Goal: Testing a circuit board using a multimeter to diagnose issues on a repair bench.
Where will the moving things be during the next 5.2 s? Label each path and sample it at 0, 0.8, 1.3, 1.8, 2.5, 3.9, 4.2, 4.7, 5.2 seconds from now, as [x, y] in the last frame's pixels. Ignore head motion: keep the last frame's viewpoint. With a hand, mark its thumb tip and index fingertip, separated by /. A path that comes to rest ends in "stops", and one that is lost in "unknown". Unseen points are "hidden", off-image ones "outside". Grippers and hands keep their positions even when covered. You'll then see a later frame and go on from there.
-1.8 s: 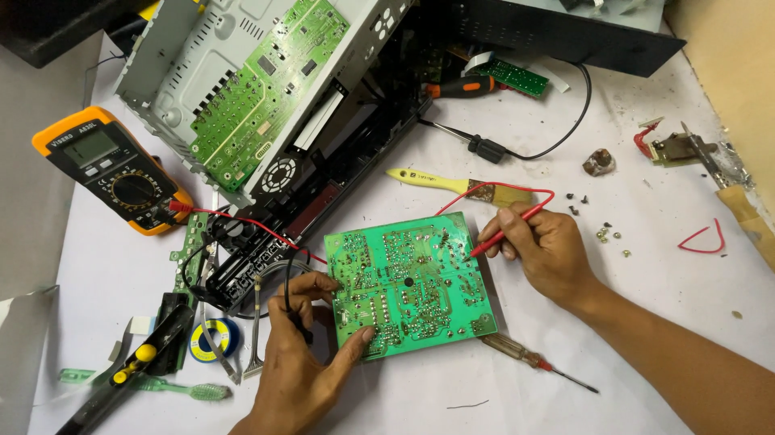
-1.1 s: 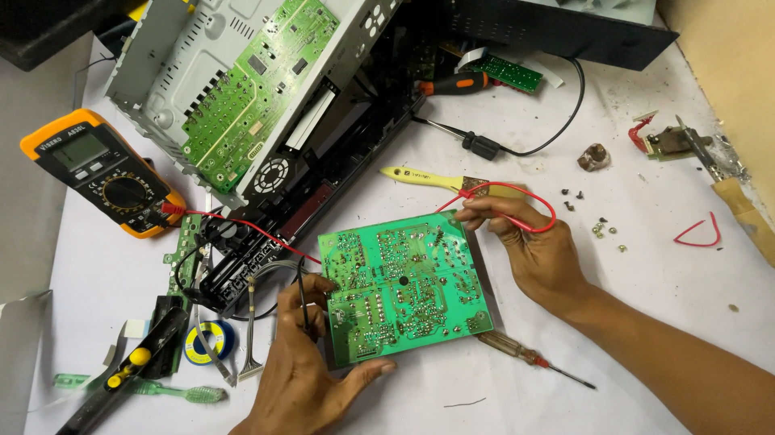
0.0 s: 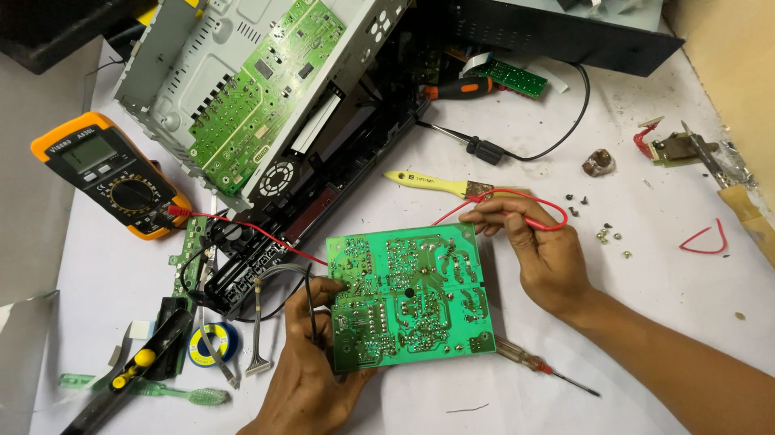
green square circuit board: [411, 296] [407, 299] [405, 293] [405, 296] [404, 293] [393, 376] [395, 369] [401, 355] [382, 316]
red multimeter probe: [523, 220] [527, 227] [504, 219] [504, 219] [502, 231] [534, 348] [526, 340] [518, 279] [481, 240]
black multimeter probe: [317, 338] [314, 337] [303, 282] [335, 241] [333, 253] [191, 369] [213, 370] [259, 263] [288, 226]
left hand: [378, 360]/[335, 289] [382, 368]/[321, 304] [285, 264]/[316, 271] [356, 240]/[346, 233] [350, 249]/[342, 246] [178, 382]/[219, 353] [203, 376]/[245, 366] [258, 260]/[274, 270] [294, 226]/[307, 227]
right hand: [510, 215]/[480, 209] [517, 225]/[484, 214] [492, 218]/[466, 203] [493, 213]/[463, 201] [493, 228]/[464, 214] [514, 390]/[510, 389] [507, 379]/[503, 374] [494, 325]/[500, 302] [457, 264]/[456, 239]

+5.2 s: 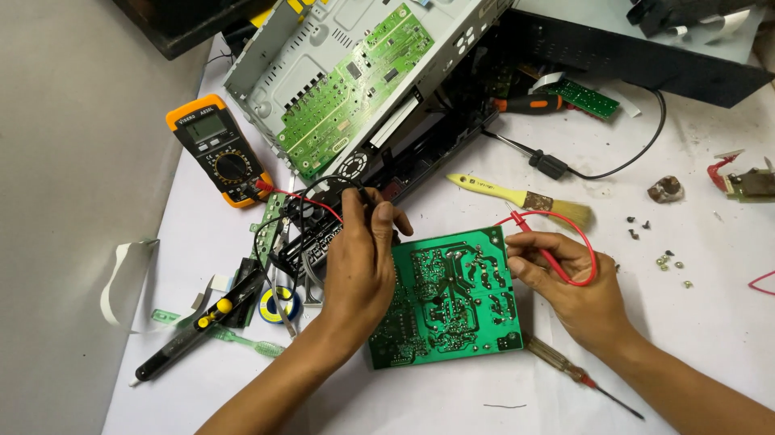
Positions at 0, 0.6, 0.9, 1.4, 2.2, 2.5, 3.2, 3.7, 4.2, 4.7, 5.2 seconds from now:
red multimeter probe: [539, 245] [539, 244] [557, 252] [557, 229] [544, 245] [538, 251] [528, 255] [514, 257] [516, 258] [507, 248] [498, 255]
black multimeter probe: [371, 205] [382, 237] [383, 236] [382, 248] stops
left hand: [378, 205]/[384, 209] [404, 239]/[400, 235] [388, 235]/[389, 234] [383, 253]/[383, 246] stops
right hand: [512, 265]/[514, 242] [511, 267]/[512, 229] [545, 253]/[524, 227] [557, 224]/[540, 224] [541, 242]/[528, 239] [529, 252]/[519, 247] [517, 258]/[505, 250] [506, 264]/[494, 254] [507, 264]/[494, 252] [496, 250]/[484, 247] [489, 259]/[477, 249]

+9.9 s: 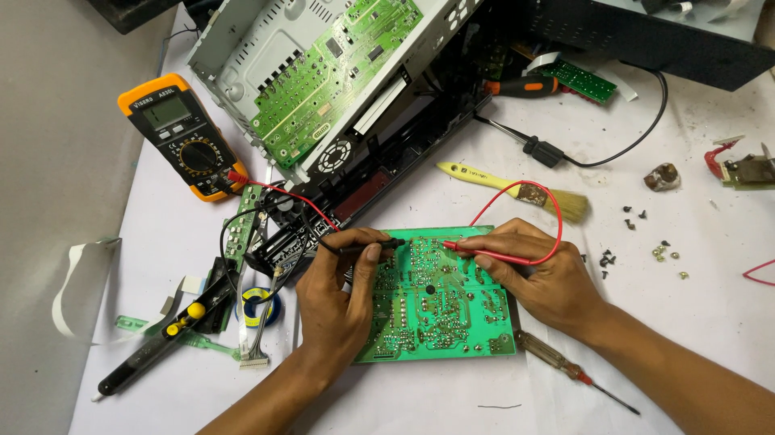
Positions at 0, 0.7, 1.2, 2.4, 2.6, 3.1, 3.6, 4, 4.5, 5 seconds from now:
red multimeter probe: [487, 253] [487, 255] [489, 258] [492, 259] [492, 259] [490, 260] [488, 260] [488, 260] [534, 254] [512, 258]
right hand: [480, 261]/[461, 244] [478, 262]/[460, 244] [479, 265]/[460, 249] [483, 260]/[469, 252] [484, 261]/[470, 251] [482, 262]/[466, 254] [481, 267]/[464, 252] [481, 266]/[464, 253] [532, 248]/[508, 253] [507, 256]/[489, 260]

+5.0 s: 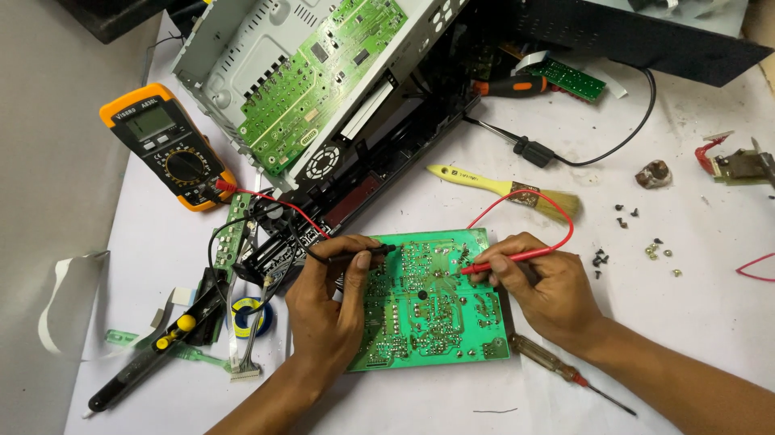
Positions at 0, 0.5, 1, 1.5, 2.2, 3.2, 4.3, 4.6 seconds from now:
red multimeter probe: [504, 261] [501, 260] [513, 267] [506, 276] [503, 277] stops
right hand: [498, 259]/[481, 263] [492, 260]/[478, 264] [507, 264]/[488, 271] [493, 275]/[480, 287] [493, 275]/[479, 282] [490, 283]/[474, 287] stops

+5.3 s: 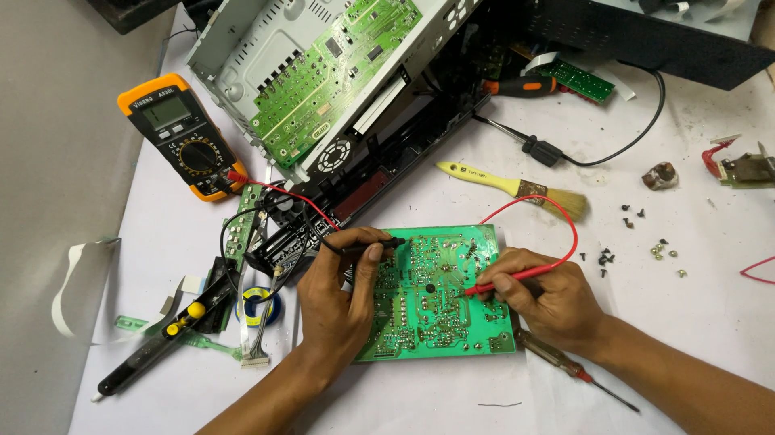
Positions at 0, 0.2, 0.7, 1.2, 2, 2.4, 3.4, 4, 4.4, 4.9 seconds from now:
red multimeter probe: [509, 278] [508, 278] [507, 278] [506, 280] [503, 283] [500, 286] [501, 284] [503, 280] [503, 279] [503, 307]
right hand: [497, 279]/[482, 282] [500, 279]/[482, 282] [498, 282]/[481, 280] [496, 284]/[480, 282] [493, 289]/[477, 283] [493, 294]/[476, 283] [489, 291]/[471, 283] [492, 284]/[476, 279] [493, 283]/[477, 280] [491, 313]/[478, 310]

